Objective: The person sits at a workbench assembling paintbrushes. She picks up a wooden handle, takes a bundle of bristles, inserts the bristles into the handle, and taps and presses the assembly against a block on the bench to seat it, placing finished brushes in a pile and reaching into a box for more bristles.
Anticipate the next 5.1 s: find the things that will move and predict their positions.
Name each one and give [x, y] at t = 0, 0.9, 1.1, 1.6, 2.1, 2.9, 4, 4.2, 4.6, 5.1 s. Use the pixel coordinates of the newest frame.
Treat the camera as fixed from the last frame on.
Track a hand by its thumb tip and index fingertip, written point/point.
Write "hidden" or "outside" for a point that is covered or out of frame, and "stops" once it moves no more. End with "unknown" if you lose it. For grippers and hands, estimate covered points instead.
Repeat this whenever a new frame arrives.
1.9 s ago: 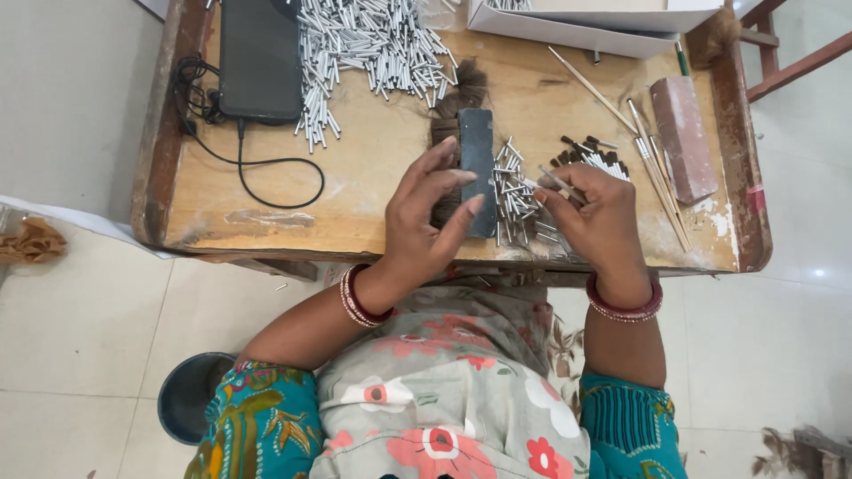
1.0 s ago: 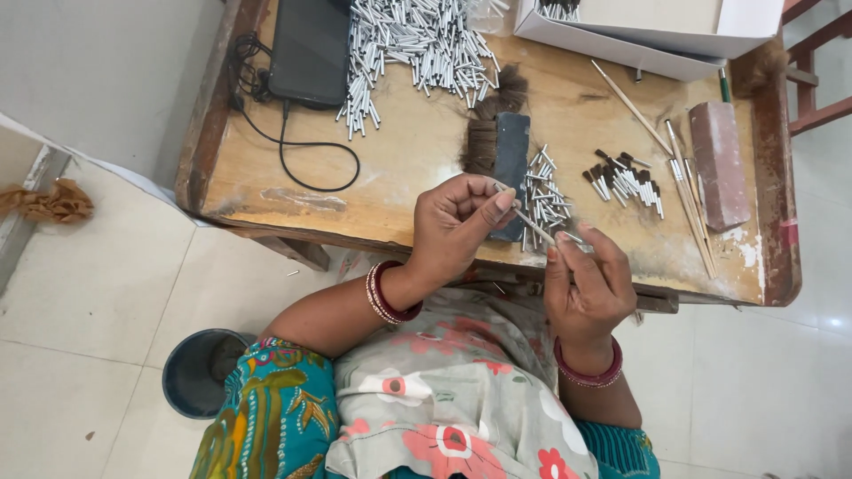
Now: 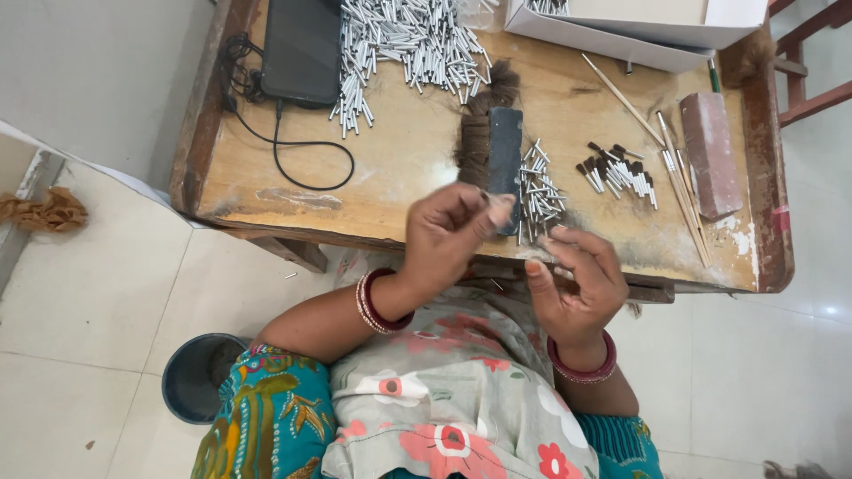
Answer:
thin wooden stick: [552, 263] [566, 320] [580, 267] [547, 138] [558, 233] [540, 258] [558, 313] [583, 305] [570, 190] [576, 218]
silver metal ferrule: [495, 204] [528, 256] hidden hidden hidden hidden hidden hidden hidden hidden
silver metal ferrule: hidden hidden hidden hidden [526, 217] [513, 231] [528, 254] [538, 259] hidden hidden
tuft of brown bristles: [485, 197] [519, 241] hidden hidden hidden hidden hidden hidden hidden hidden
tuft of brown bristles: hidden hidden hidden [471, 179] [507, 209] [481, 205] [520, 242] [531, 247] hidden hidden
tuft of brown bristles: hidden hidden hidden hidden hidden hidden hidden hidden [479, 184] [516, 204]
left hand: [497, 217]/[493, 223] [526, 262]/[519, 264] [526, 241]/[524, 217] [478, 185]/[473, 164] [508, 231]/[508, 217] [491, 213]/[490, 218] [523, 263]/[518, 269] [529, 263]/[522, 259] [486, 191]/[482, 169] [514, 211]/[517, 200]
right hand: [532, 251]/[551, 240] [527, 285]/[536, 280] [555, 241]/[562, 233] [549, 154]/[555, 151] [555, 244]/[560, 215] [522, 250]/[542, 240] [526, 274]/[537, 273] [538, 275]/[543, 268] [564, 191]/[568, 187] [552, 207]/[585, 181]

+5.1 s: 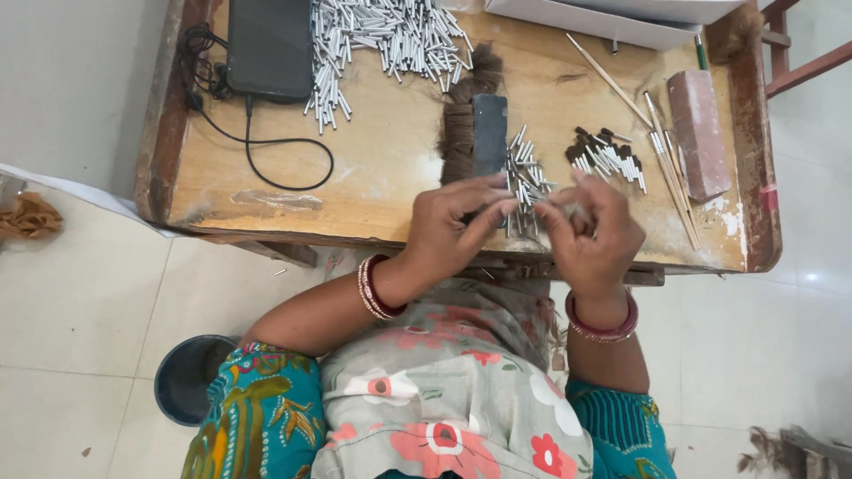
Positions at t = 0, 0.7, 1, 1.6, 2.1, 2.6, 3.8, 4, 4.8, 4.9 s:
thin wooden stick: [570, 208] [560, 236] [550, 256] [558, 278] [567, 290] [555, 174] [559, 238] [552, 268] [578, 294] [562, 294]
silver metal ferrule: [527, 204] [517, 223] [491, 207] [518, 249] [524, 242] hidden hidden hidden hidden hidden
silver metal ferrule: hidden hidden hidden hidden hidden hidden [514, 225] [515, 239] [520, 254] [517, 246]
tuft of brown bristles: [507, 196] [487, 194] [475, 198] [504, 228] [517, 233] hidden hidden hidden hidden hidden
tuft of brown bristles: hidden hidden hidden hidden hidden [459, 173] [480, 196] [504, 231] stops
left hand: [505, 203]/[508, 191] [495, 207]/[497, 205] [493, 219]/[494, 218] [502, 234]/[511, 235] [528, 247]/[521, 231] [465, 183]/[461, 164] [491, 209]/[493, 212] [507, 241]/[506, 242] [500, 244]/[508, 247] [510, 252]/[514, 251]
right hand: [544, 198]/[578, 169] [538, 240]/[545, 229] [528, 244]/[549, 235] [525, 266]/[532, 255] [532, 256]/[542, 248] [553, 185]/[558, 181] [530, 241]/[542, 230] [525, 257]/[535, 245] [529, 271]/[539, 261] [521, 268]/[532, 261]

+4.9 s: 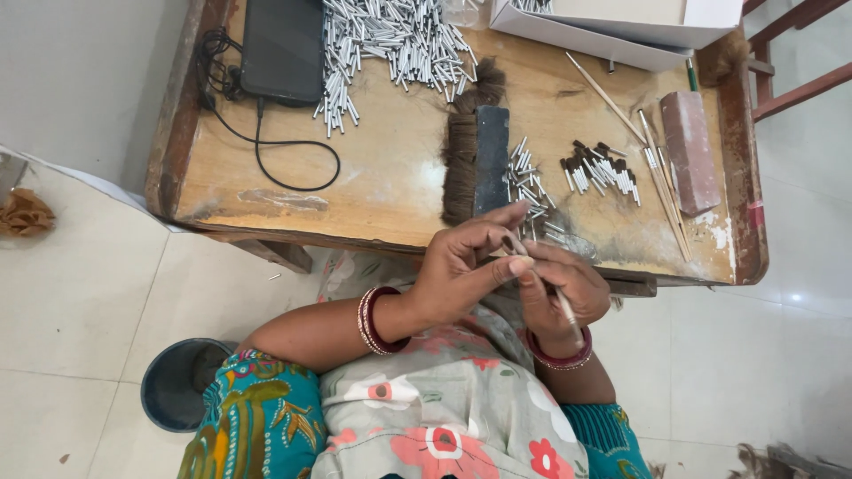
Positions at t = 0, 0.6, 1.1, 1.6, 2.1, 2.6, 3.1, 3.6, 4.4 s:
thin wooden stick: [559, 297] [590, 199] [562, 224] [562, 232] [554, 245] [558, 281] [549, 304] [588, 194] [555, 233]
silver metal ferrule: hidden hidden [528, 212] [518, 225] [512, 227] [519, 253] [519, 250] [570, 182] [570, 182]
tuft of brown bristles: hidden [469, 175] [512, 205] [488, 193] [482, 201] [507, 235] [511, 239] [558, 171] [558, 171]
tuft of brown bristles: hidden hidden hidden hidden hidden hidden hidden [461, 172] [511, 210]
left hand: [510, 255]/[514, 253] [477, 191]/[463, 161] [509, 209]/[507, 197] [489, 204]/[496, 200] [494, 215]/[492, 222] [503, 244]/[511, 243] [512, 260]/[516, 255] [476, 188]/[468, 158] [513, 220]/[518, 216]
right hand: [520, 271]/[530, 265] [575, 199]/[580, 189] [534, 209]/[571, 185] [534, 242]/[544, 229] [524, 238]/[533, 231] [526, 269]/[532, 256] [518, 274]/[529, 271] [571, 192]/[579, 189] [514, 236]/[567, 201]

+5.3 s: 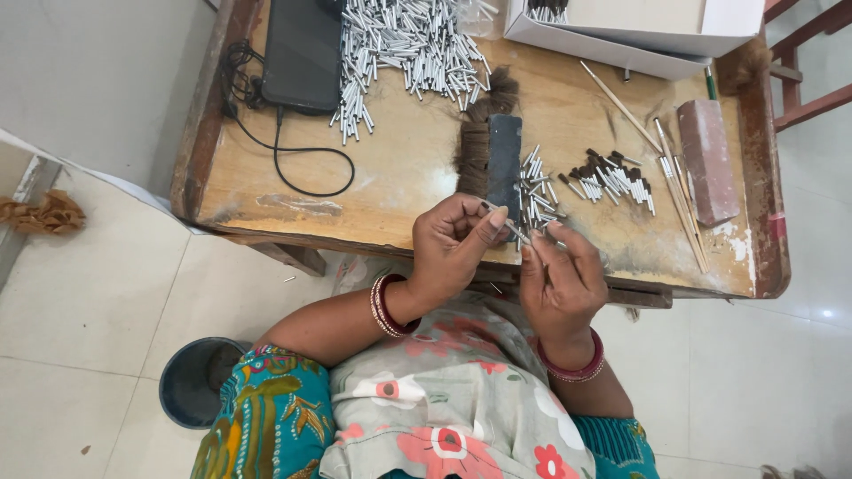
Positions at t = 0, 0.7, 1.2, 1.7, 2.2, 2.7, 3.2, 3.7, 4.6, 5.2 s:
thin wooden stick: [559, 246] [564, 287] [572, 294] [554, 178] [543, 266] [545, 232] [550, 242] [569, 281] [608, 188] [583, 191]
silver metal ferrule: [515, 229] [522, 256] [533, 252] hidden hidden hidden hidden hidden hidden hidden
silver metal ferrule: hidden hidden hidden hidden [533, 225] [504, 204] [512, 225] [523, 246] [578, 179] hidden
tuft of brown bristles: [486, 205] [510, 233] [525, 243] hidden hidden hidden hidden hidden hidden hidden
tuft of brown bristles: hidden hidden hidden [466, 176] [515, 220] [489, 194] [485, 199] [508, 228] [564, 169] hidden
left hand: [495, 216]/[495, 220] [506, 240]/[515, 241] [528, 262]/[527, 256] [476, 184]/[470, 166] [519, 231]/[529, 225] [496, 212]/[503, 210] [497, 215]/[498, 218] [508, 239]/[511, 235] [484, 188]/[479, 156] [490, 189]/[490, 172]
right hand: [526, 242]/[540, 232] [529, 271]/[537, 262] [532, 273]/[536, 264] [551, 186]/[561, 182] [523, 234]/[554, 229] [534, 247]/[555, 212] [524, 240]/[534, 234] [534, 257]/[540, 247] [589, 187]/[597, 181] [547, 197]/[571, 175]

